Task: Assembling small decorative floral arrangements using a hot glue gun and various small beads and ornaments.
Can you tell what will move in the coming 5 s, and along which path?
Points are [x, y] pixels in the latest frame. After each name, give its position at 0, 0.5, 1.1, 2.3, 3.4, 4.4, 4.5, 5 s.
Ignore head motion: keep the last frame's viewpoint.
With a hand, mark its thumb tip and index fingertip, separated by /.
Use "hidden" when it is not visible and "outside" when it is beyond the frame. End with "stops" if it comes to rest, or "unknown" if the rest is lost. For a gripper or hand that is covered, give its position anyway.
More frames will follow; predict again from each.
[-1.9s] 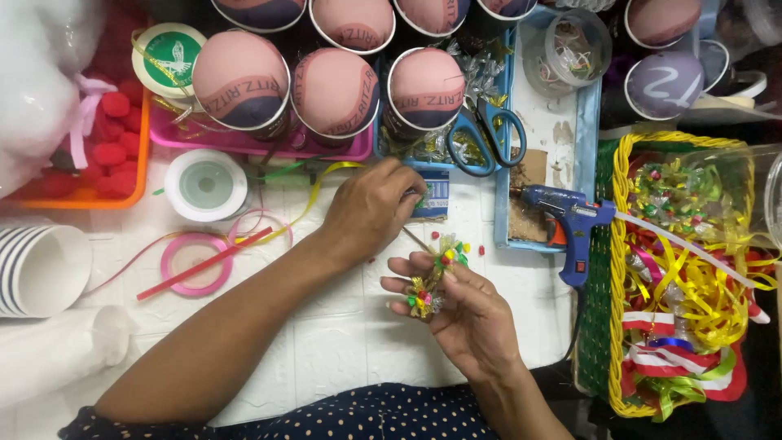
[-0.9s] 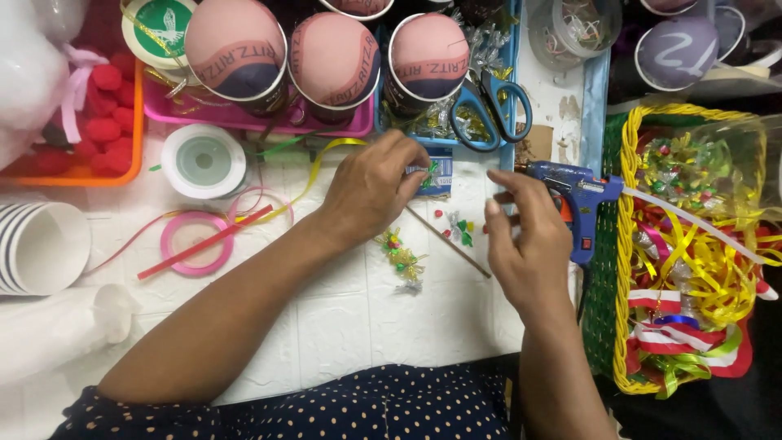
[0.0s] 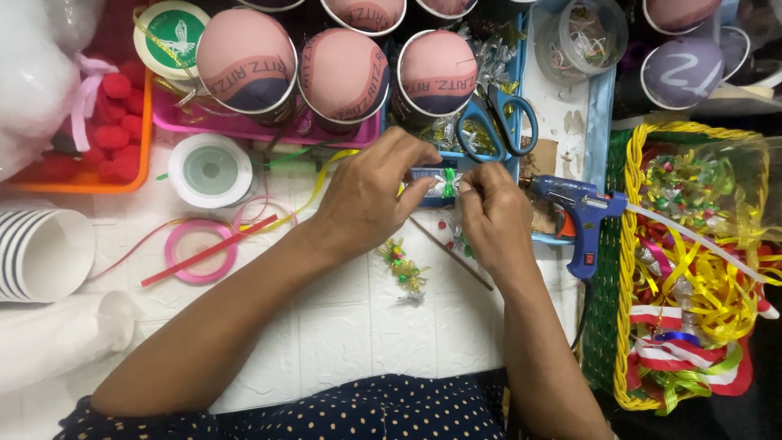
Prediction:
gold beaded ribbon flower: [408, 274] [408, 274] [408, 274] [408, 274] [437, 267] [417, 270] stops
silver ribbon bow: [413, 298] [413, 298] [413, 298] [413, 298] [413, 298] [410, 282] [407, 278] [417, 278]
left hand: [432, 178]/[434, 158] [383, 136]/[342, 123] [395, 196]/[390, 195] [362, 243]/[360, 238] [367, 238]/[371, 226] [398, 283]/[396, 280] [397, 276]/[399, 276] [405, 276]/[410, 276]
right hand: [468, 183]/[463, 188] [457, 186]/[456, 193] [488, 221]/[481, 214] [432, 286]/[425, 282] [456, 271]/[450, 272] [438, 292]/[434, 281] [438, 291]/[429, 278] [438, 284]/[421, 269]

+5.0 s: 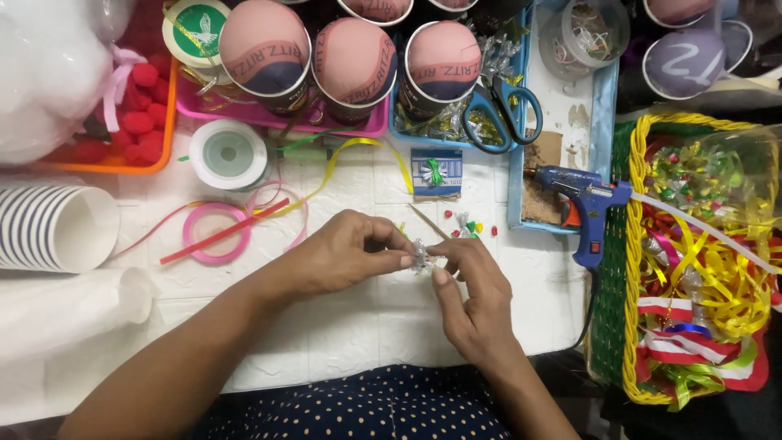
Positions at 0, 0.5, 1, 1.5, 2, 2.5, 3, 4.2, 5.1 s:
silver ribbon bow: [422, 258] [423, 254] [495, 164] hidden hidden hidden hidden hidden hidden
bunch of beaded ribbon flowers: hidden hidden hidden hidden [719, 179] [698, 181] hidden [702, 201] [448, 283]
left hand: [411, 261]/[415, 263] [416, 244]/[421, 242] [398, 231]/[405, 230] [384, 208]/[392, 205] [378, 201]/[383, 200] [375, 202]/[381, 199] [377, 198]/[383, 192] [424, 252]/[426, 237] [406, 236]/[404, 238]
right hand: [443, 266]/[426, 252] [432, 259]/[423, 265] [501, 181]/[493, 191] [591, 123]/[579, 109] outside/[759, 150] [692, 196]/[688, 158] unknown

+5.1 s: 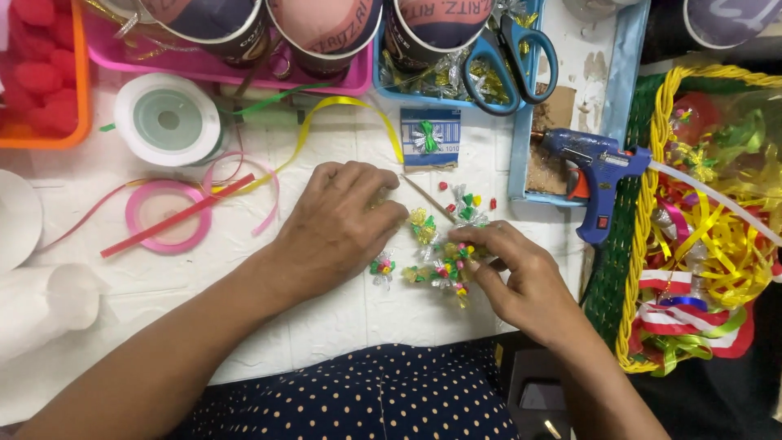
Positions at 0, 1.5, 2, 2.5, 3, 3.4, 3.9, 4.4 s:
bunch of beaded ribbon flowers: [442, 266] [422, 275] [421, 276] [423, 273] [421, 269] [427, 268] [402, 254] [391, 258]
left hand: [395, 216]/[393, 218] [347, 271]/[344, 253] [410, 244]/[409, 231] [400, 220]/[399, 216] [381, 260]/[388, 250] [390, 288]/[395, 276] [309, 245]/[309, 225] [336, 286]/[338, 240]
right hand: [470, 264]/[452, 232] [478, 269]/[458, 251] [467, 267]/[443, 270] [479, 262]/[463, 270] [488, 255]/[483, 235] [473, 257]/[459, 237] [398, 289]/[412, 219] [361, 292]/[383, 223]

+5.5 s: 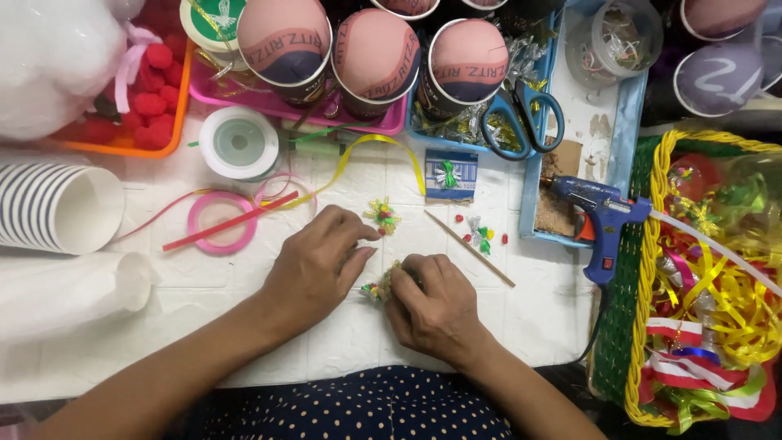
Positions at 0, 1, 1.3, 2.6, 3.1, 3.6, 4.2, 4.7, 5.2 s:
gold beaded ribbon flower: [382, 216] [382, 216] [382, 216] [382, 227] [388, 230] [434, 256] [419, 280] hidden hidden
bunch of beaded ribbon flowers: [391, 285] outside [716, 196] stops
silver flower with green beads: hidden [346, 322] [346, 322] [346, 322] [346, 322] [353, 321] [425, 289] outside hidden
left hand: [369, 249]/[376, 238] [386, 241]/[381, 234] [383, 239]/[377, 236] [365, 226]/[369, 225] [357, 248]/[361, 232] [351, 324]/[348, 311] [420, 300]/[421, 283] [374, 253]/[375, 233] [364, 242]/[355, 238]
right hand: [387, 283]/[393, 273] outside outside [394, 237]/[388, 220] [396, 233]/[392, 228] [429, 253]/[421, 252] [440, 263]/[405, 265] outside unknown

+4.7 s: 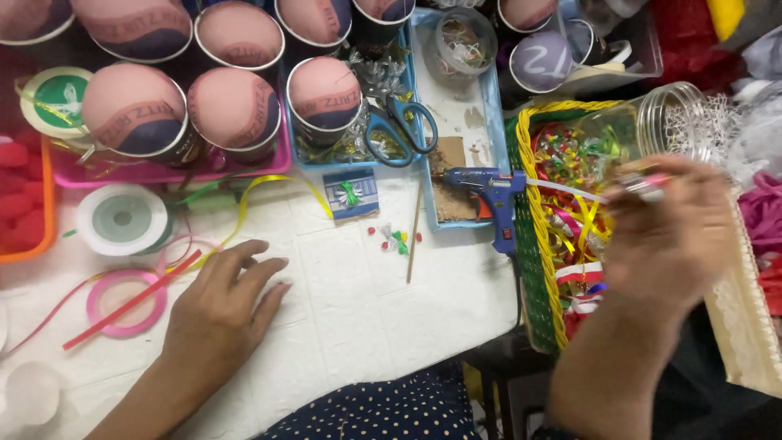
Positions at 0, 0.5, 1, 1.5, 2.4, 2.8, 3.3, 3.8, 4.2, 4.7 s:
thin wooden stick: [414, 232] [414, 232] [412, 217] [426, 229] [401, 211] stops
left hand: [285, 282]/[279, 264] [278, 275]/[267, 274] [333, 246]/[324, 239] [413, 243]/[401, 234] [316, 249]/[314, 236] [301, 240]/[302, 233] [299, 239]/[301, 233] [287, 222]/[290, 208] [293, 210]/[297, 192] [330, 189]/[327, 168]

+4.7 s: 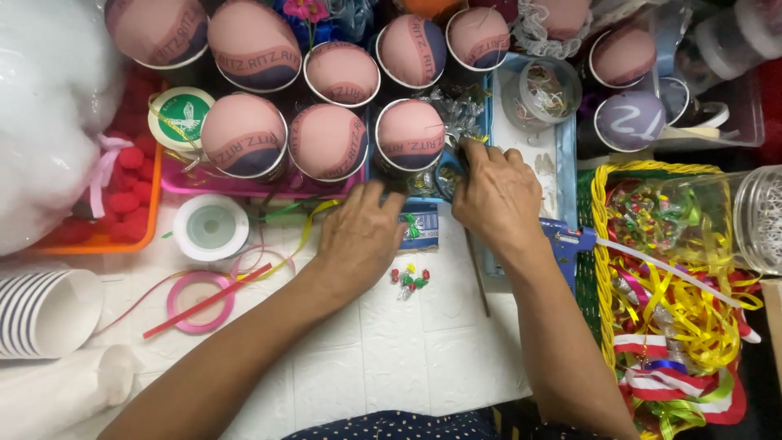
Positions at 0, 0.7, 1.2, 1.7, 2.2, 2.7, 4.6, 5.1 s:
blue-handled scissors: [455, 165] [517, 138] [507, 167] [518, 188] [523, 205] [474, 165] [472, 156] [472, 156]
left hand: [400, 223]/[399, 202] [413, 212]/[425, 190] [420, 216]/[422, 179] [417, 221]/[420, 182] [418, 220]/[414, 181] [416, 207]/[419, 182] unknown
right hand: [462, 181]/[465, 145] [541, 163]/[537, 144] [533, 185]/[526, 165] [545, 201]/[538, 188] [558, 220]/[554, 208] [494, 180]/[488, 161] [382, 212]/[360, 180] [402, 204]/[402, 187]

